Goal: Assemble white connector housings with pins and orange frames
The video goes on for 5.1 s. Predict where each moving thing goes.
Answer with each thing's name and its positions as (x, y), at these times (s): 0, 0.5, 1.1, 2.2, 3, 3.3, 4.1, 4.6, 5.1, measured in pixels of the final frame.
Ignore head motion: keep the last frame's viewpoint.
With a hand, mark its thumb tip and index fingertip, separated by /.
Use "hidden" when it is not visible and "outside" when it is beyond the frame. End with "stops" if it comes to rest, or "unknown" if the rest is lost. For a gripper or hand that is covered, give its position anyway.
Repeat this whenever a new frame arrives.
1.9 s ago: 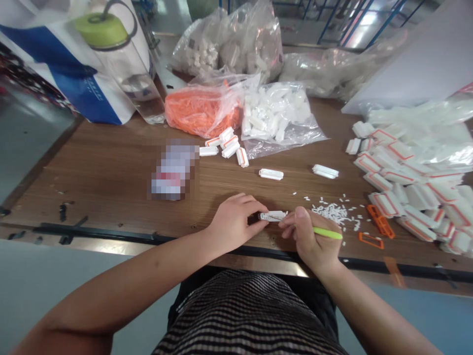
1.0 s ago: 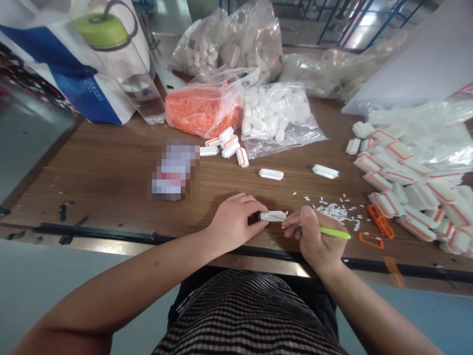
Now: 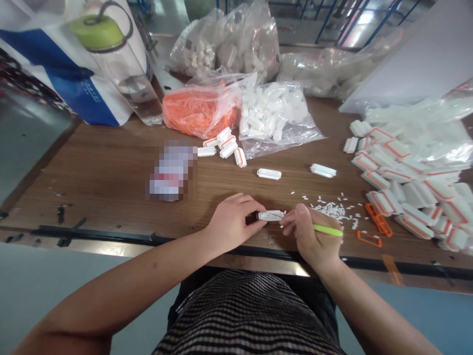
green-handled tweezers: (316, 228) (315, 229) (323, 230) (317, 229) (321, 233) (320, 234) (317, 232) (327, 231) (322, 228)

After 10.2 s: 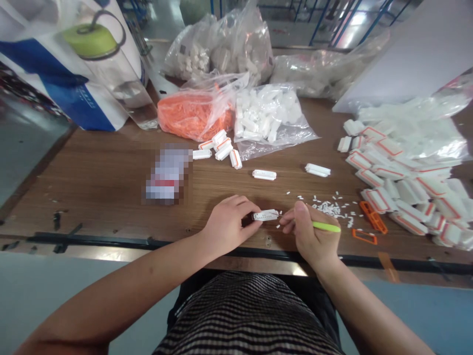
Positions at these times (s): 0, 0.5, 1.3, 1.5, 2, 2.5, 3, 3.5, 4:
right hand: (296, 204)/(283, 223) (306, 205)/(287, 224) (303, 207)/(286, 225) (299, 206)/(284, 225) (297, 207)/(283, 226) (303, 204)/(286, 224) (305, 204)/(287, 223) (306, 203)/(287, 222) (302, 205)/(285, 223)

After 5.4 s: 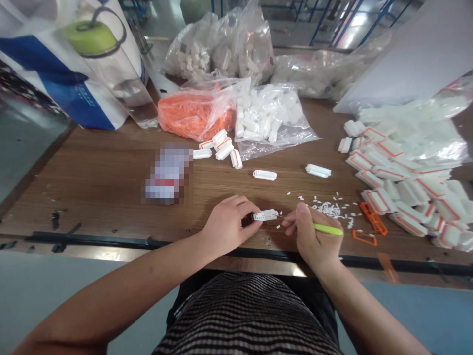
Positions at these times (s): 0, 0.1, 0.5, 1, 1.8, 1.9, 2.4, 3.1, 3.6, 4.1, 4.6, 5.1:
right hand: (299, 205)/(286, 224) (301, 206)/(287, 224) (301, 206)/(285, 224) (305, 205)/(286, 224) (301, 207)/(285, 225) (304, 207)/(287, 224) (304, 206)/(287, 225) (301, 206)/(286, 225) (306, 206)/(288, 225) (309, 204)/(289, 223) (307, 204)/(288, 222) (304, 206)/(287, 224)

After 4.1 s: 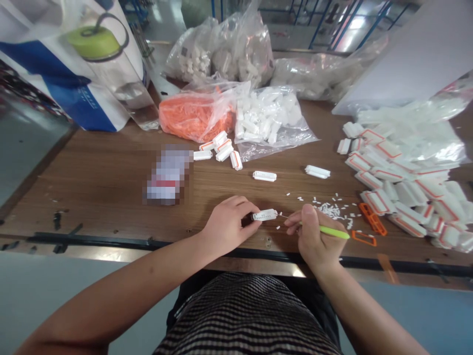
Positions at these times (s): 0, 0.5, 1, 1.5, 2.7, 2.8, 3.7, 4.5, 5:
right hand: (307, 205)/(289, 223) (305, 204)/(288, 223) (302, 206)/(287, 224) (303, 204)/(287, 221) (308, 203)/(289, 222) (309, 205)/(290, 223) (299, 206)/(285, 224) (303, 203)/(286, 223) (297, 204)/(284, 223)

